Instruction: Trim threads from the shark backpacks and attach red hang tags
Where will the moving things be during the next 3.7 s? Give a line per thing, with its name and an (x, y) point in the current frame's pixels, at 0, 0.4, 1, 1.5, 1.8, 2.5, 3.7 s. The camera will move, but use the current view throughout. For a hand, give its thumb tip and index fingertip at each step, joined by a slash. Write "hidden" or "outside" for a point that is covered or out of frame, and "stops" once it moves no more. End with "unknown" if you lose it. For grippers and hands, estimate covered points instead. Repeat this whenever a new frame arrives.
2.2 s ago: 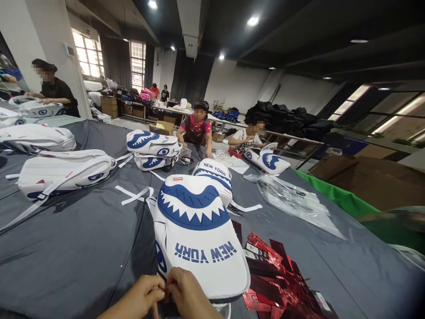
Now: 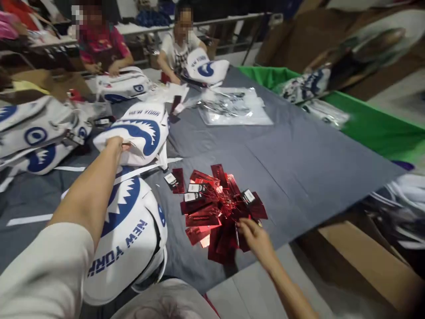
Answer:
white and blue shark backpack: (136, 133) (139, 130) (143, 126) stops
white and blue shark backpack: (126, 232) (126, 232) (126, 232) (126, 232) (126, 232) (126, 232) (131, 204)
red hang tag with white label: (175, 180) (175, 180) (169, 179) (169, 179) (162, 185) hidden hidden
right hand: (242, 222)/(238, 221) (218, 226)/(214, 220) (200, 209)/(197, 203) (182, 200)/(181, 201) (181, 199)/(180, 199) outside/(113, 299) (129, 290)/(133, 289)

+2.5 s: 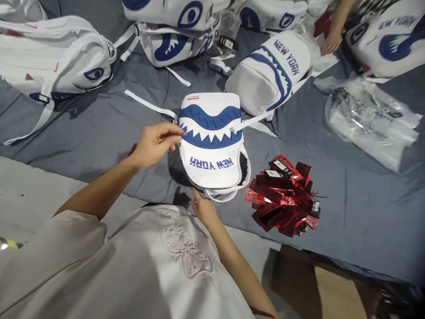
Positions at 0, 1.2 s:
left hand: (177, 139)/(183, 135) (190, 193)/(191, 192)
right hand: (192, 202)/(191, 190) (205, 193)/(202, 194)

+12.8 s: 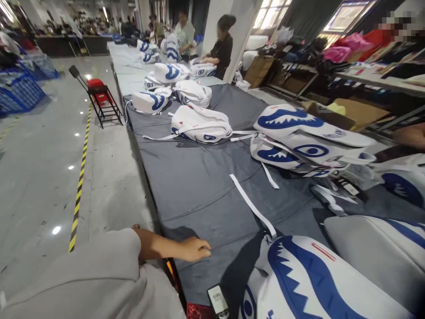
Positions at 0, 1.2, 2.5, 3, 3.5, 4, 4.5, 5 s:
white and blue shark backpack: (201, 125) (201, 125) (205, 123) (192, 130) (163, 129) (159, 123) (164, 129) (161, 122)
orange air blow gun: hidden hidden hidden hidden hidden (173, 111) (161, 113) (184, 119)
left hand: (211, 254)/(213, 251) (123, 175)/(122, 178) (208, 139)/(215, 125) (178, 137)/(184, 138) (153, 118)/(156, 113) (147, 115)/(150, 119) (148, 117)/(151, 122) (152, 127)/(158, 124)

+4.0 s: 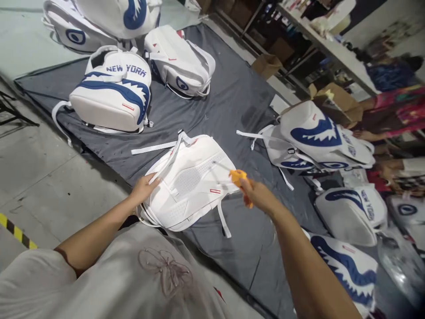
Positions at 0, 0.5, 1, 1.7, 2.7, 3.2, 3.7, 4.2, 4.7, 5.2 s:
white and blue shark backpack: (188, 182) (188, 179) (193, 180) (202, 180) (200, 180) (203, 180) (200, 180) (202, 180) (207, 190) (303, 244)
orange air blow gun: (241, 183) (205, 181) (256, 188) hidden (186, 229) (195, 239) (155, 253) (164, 251) (161, 262) (225, 295)
left hand: (161, 177)/(162, 175) (151, 166)/(161, 174) (188, 204)/(191, 189) (198, 200)/(197, 191) (166, 171)/(172, 180) (168, 167)/(182, 182) (174, 171)/(185, 185) (165, 216)/(183, 213) (186, 205)/(202, 202) unknown
right hand: (232, 182)/(232, 195) (204, 180)/(206, 191) (252, 187)/(253, 197) unknown

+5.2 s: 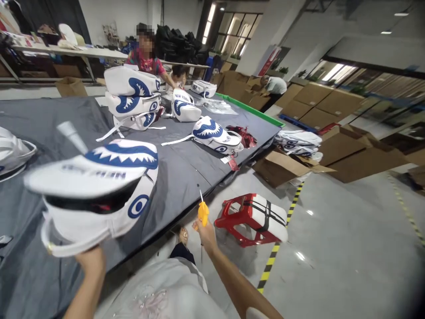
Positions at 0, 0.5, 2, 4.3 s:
white and blue shark backpack: (164, 156) (204, 124) (204, 124) (145, 173)
orange air blow gun: (203, 213) (228, 167) (224, 154) hidden
right hand: (197, 216)/(197, 220) (227, 163)/(223, 169) (225, 152)/(220, 160) (173, 166)/(178, 167)

